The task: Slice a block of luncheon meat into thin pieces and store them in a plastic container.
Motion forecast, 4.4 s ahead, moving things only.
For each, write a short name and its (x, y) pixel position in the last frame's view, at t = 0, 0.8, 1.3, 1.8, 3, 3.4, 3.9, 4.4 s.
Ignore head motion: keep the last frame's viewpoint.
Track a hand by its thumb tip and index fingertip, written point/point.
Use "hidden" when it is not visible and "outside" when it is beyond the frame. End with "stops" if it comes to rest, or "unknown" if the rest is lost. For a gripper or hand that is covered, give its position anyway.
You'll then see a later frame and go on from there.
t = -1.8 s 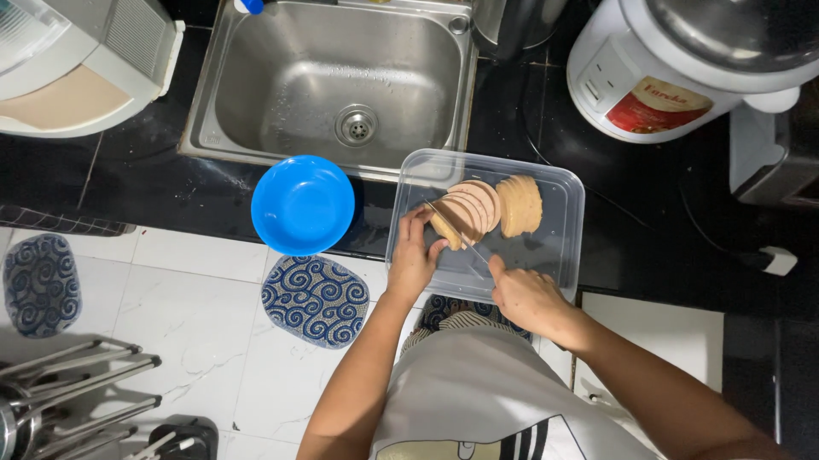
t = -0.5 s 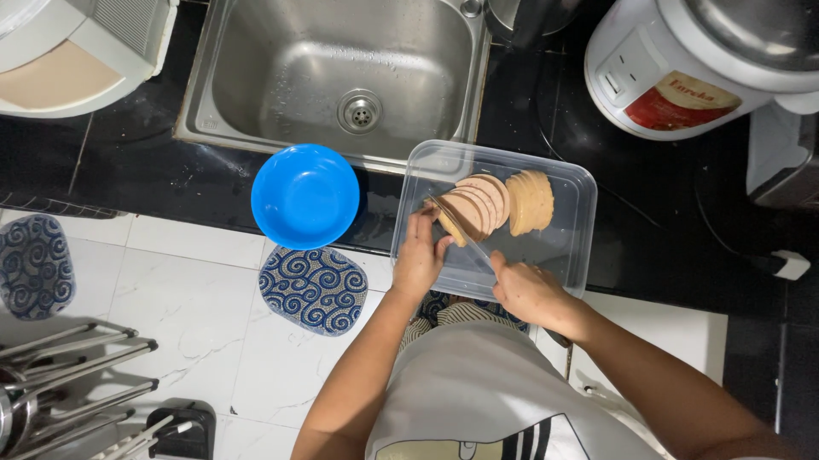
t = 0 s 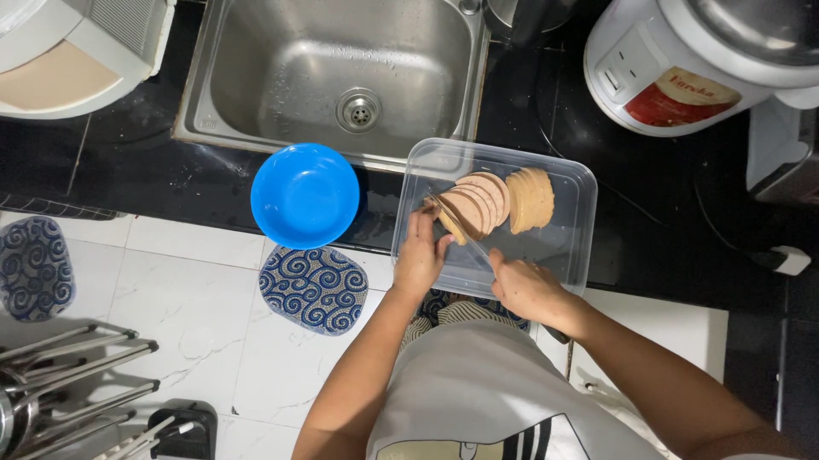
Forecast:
right hand: (499, 285)/(496, 257) (497, 281)/(493, 256) (496, 280)/(491, 252) (494, 282)/(491, 260) (490, 280)/(491, 267) (492, 282)/(491, 267) (492, 284)/(492, 274) (499, 296)/(500, 282)

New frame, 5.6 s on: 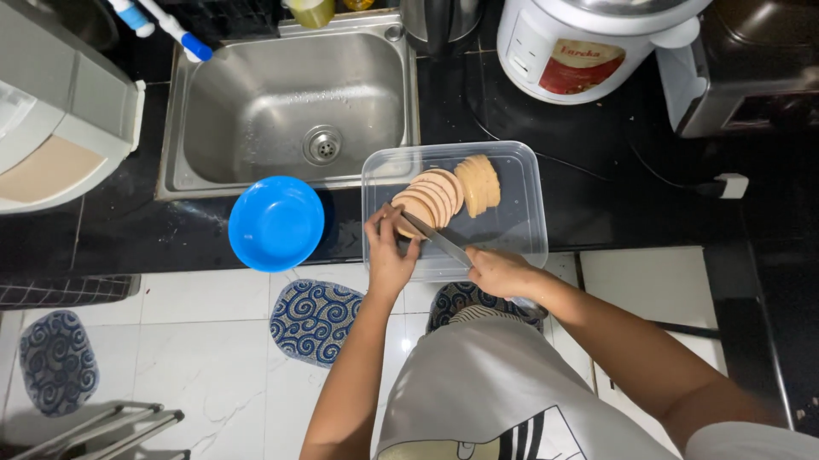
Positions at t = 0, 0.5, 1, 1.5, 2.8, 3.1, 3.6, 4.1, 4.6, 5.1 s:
kitchen knife: (454, 250) (456, 246) (528, 231) (543, 238) (517, 222) (528, 217) (521, 224) (507, 222) stops
sliced luncheon meat: (444, 198) (446, 196) (448, 198) (450, 201) (453, 198) (461, 190) (462, 191) (445, 193) (428, 191) (437, 188)
left hand: (420, 239)/(401, 208) (427, 235)/(407, 204) (411, 228)/(445, 168) (413, 235)/(440, 188) (420, 213)/(443, 189) (466, 230)/(469, 162) (479, 221)/(486, 175) (374, 207)/(379, 195) (264, 265)/(246, 252) (241, 261)/(230, 249)
right hand: (473, 269)/(469, 251) (477, 269)/(474, 251) (538, 270)/(541, 260) (539, 273)/(542, 269) (522, 242)/(519, 231) (528, 243)/(533, 235) (527, 246)/(537, 237) (451, 210)/(475, 163) (415, 215)/(447, 147) (423, 188)/(453, 151)

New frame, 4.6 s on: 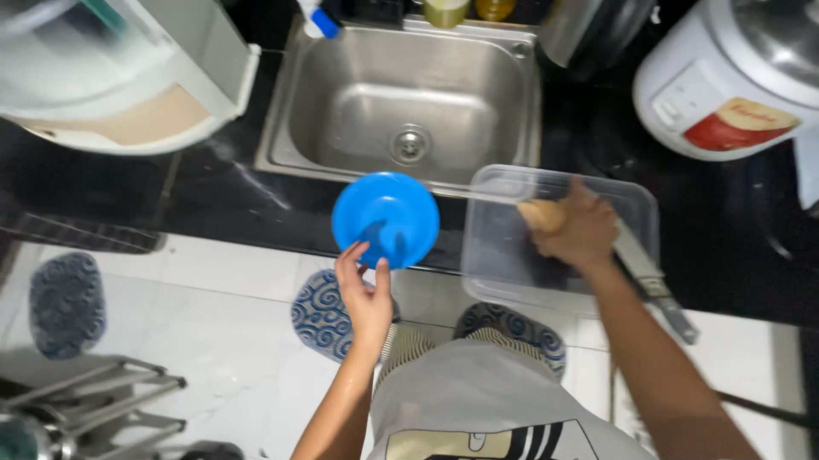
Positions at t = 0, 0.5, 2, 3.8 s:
blue plastic bowl: (385, 220) (378, 218) (394, 217) (655, 368)
sliced luncheon meat: (548, 216) (557, 215) (365, 217) (680, 374)
left hand: (384, 262)/(370, 245) (349, 251)/(335, 235) (356, 240)/(357, 224) (606, 364)/(600, 323)
right hand: (529, 238)/(579, 176) (546, 213)/(581, 181) (382, 255)/(360, 181) (684, 424)/(678, 401)

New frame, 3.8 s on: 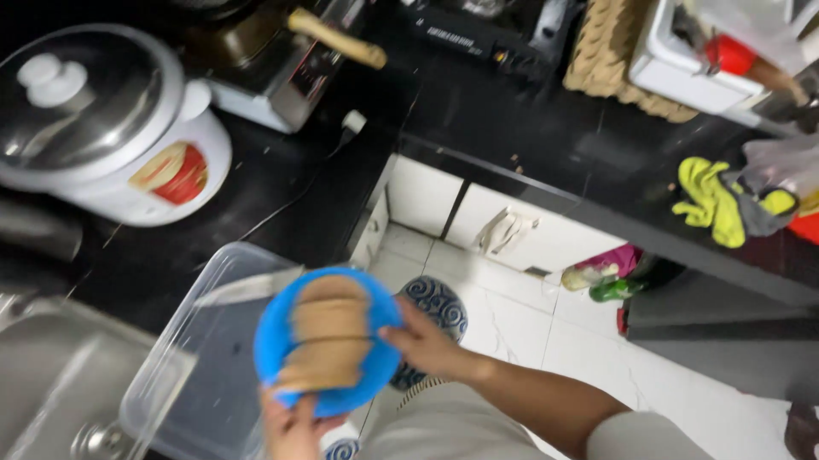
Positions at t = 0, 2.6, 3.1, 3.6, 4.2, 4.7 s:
kitchen knife: (253, 286) (253, 286) (253, 286) (254, 296) (265, 285) outside
blue plastic bowl: (328, 342) (493, 193) (493, 193) (493, 193) hidden hidden
sliced luncheon meat: (328, 335) (498, 181) (498, 181) (498, 181) hidden hidden
right hand: (385, 329)/(377, 314) (200, 435)/(205, 426) (157, 412)/(164, 413) (291, 271)/(295, 270) (314, 284)/(314, 267) outside

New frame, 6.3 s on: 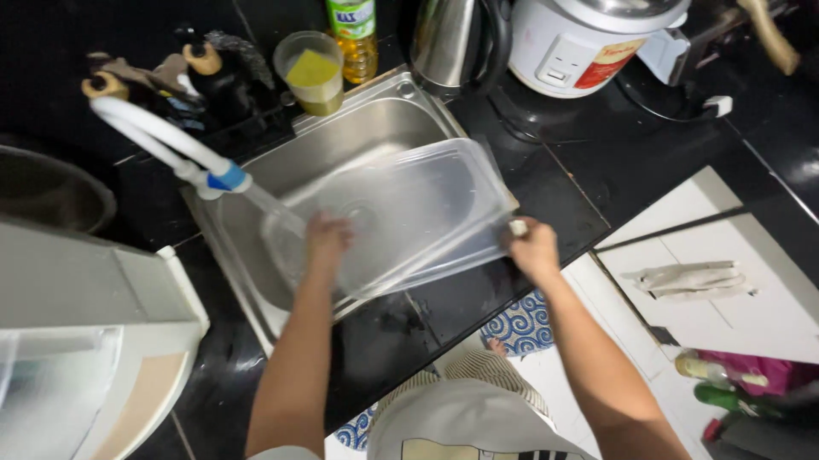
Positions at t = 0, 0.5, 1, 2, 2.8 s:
kitchen knife: (509, 204) (447, 188) (499, 125) (557, 142) (654, 127)
clear plastic lid: (390, 220) (341, 227) (412, 164) (483, 130) (602, 181)
left hand: (340, 221)/(337, 216) (262, 238)/(254, 226) (241, 170)/(251, 177) (251, 185)/(241, 189) (388, 218)/(381, 234)
right hand: (508, 240)/(511, 223) (434, 227)/(437, 218) (491, 177)/(494, 166) (551, 188)/(563, 172) (662, 176)/(664, 196)

